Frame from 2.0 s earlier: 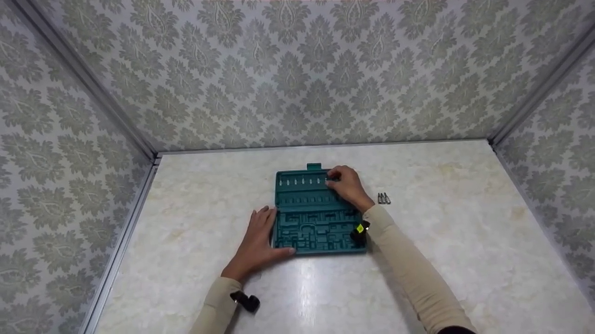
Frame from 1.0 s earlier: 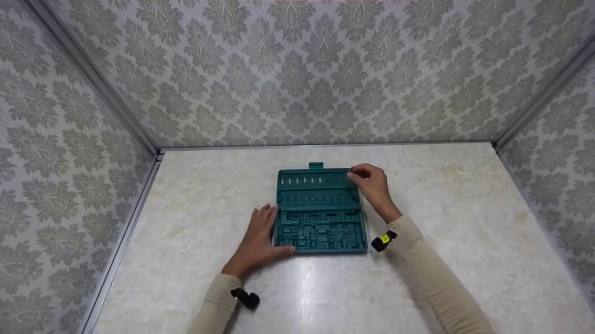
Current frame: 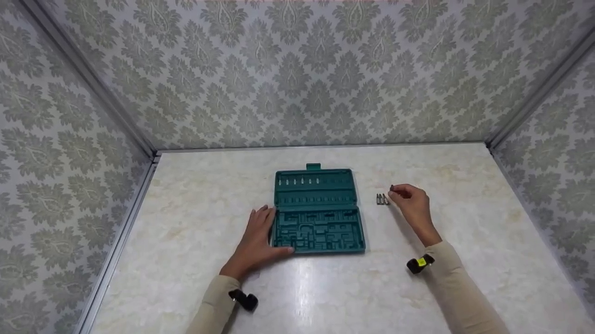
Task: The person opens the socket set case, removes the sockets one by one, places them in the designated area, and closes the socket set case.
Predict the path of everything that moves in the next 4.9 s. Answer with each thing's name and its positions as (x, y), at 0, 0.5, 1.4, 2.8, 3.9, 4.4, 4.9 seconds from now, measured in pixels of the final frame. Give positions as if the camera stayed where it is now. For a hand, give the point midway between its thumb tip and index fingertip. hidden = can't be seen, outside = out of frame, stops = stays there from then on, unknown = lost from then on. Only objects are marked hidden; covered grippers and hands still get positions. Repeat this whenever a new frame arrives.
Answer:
small metal bit socket: (391, 188) (392, 196) (390, 200) stops
right hand: (384, 189) (386, 196) (384, 195) (325, 181) (312, 177) stops

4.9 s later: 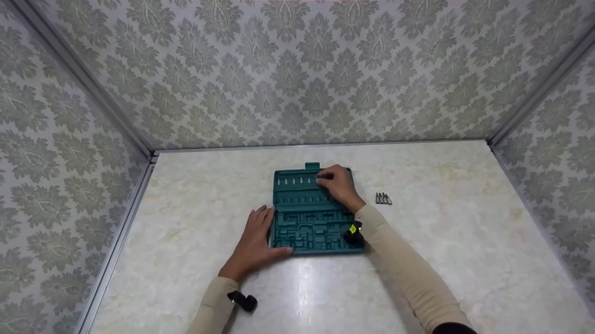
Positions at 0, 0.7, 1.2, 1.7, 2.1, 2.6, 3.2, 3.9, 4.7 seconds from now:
small metal bit socket: (318, 177) (346, 175) (373, 182) (392, 186) (394, 192) (393, 197) stops
right hand: (313, 176) (338, 177) (365, 183) (384, 187) (388, 192) (388, 196) (387, 194) (348, 192) (314, 186)

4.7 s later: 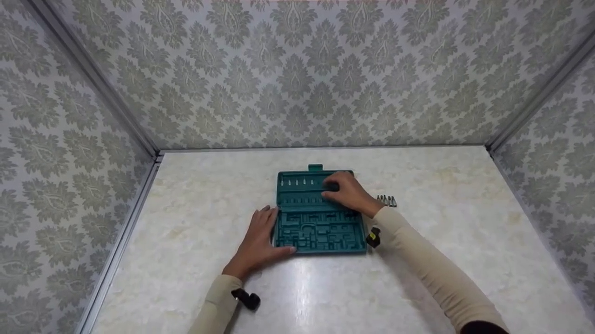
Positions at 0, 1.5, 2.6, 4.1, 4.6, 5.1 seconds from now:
small metal bit socket: (312, 182) (312, 180) (333, 172) (398, 193) (401, 198) (397, 201)
right hand: (317, 188) (307, 179) (326, 173) (392, 193) (394, 198) (392, 198)

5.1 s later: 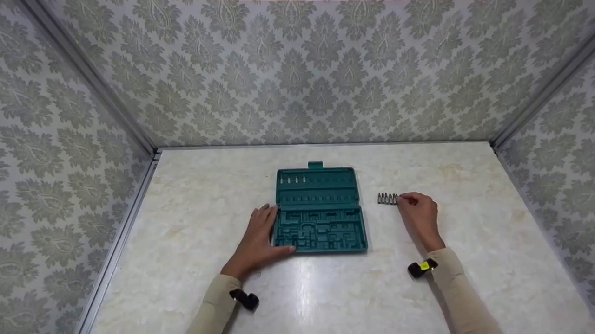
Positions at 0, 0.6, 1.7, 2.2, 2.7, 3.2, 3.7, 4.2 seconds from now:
small metal bit socket: (304, 180) (304, 180) (304, 180) (304, 180) (304, 180) (304, 180) (304, 178) (310, 170)
right hand: (393, 196) (376, 187) (314, 187) (306, 182) (298, 179) (298, 179) (299, 178) (305, 170)

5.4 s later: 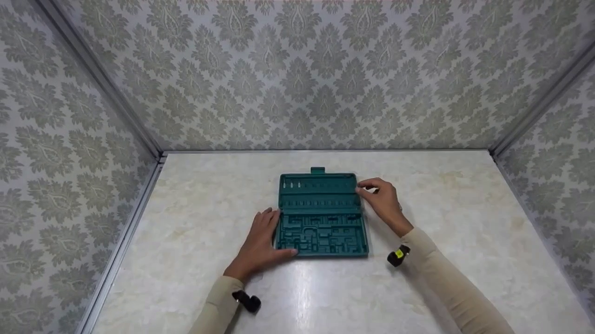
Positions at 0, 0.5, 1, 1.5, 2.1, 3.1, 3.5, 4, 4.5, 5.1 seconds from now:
small metal bit socket: (358, 186) (378, 190) (400, 195) (406, 203) (405, 202) hidden hidden (404, 205) stops
right hand: (351, 185) (372, 188) (392, 194) (399, 202) (397, 201) (389, 196) (363, 195) (339, 191) (317, 187) (297, 185)

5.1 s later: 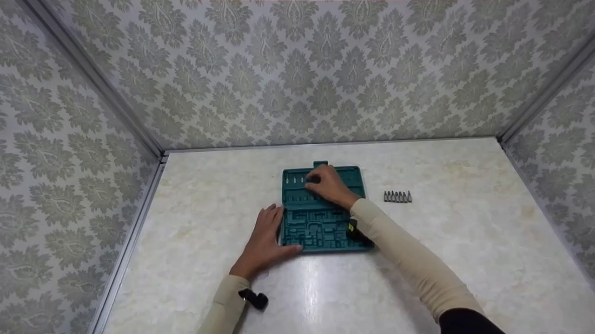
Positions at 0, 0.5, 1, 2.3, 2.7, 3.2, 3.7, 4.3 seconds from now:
small metal bit socket: (302, 180) (302, 180) (302, 180) (303, 178) (308, 167) (338, 168) (368, 179) (392, 184)
right hand: (300, 180) (298, 178) (297, 177) (297, 177) (301, 169) (331, 170) (361, 180) (385, 186)

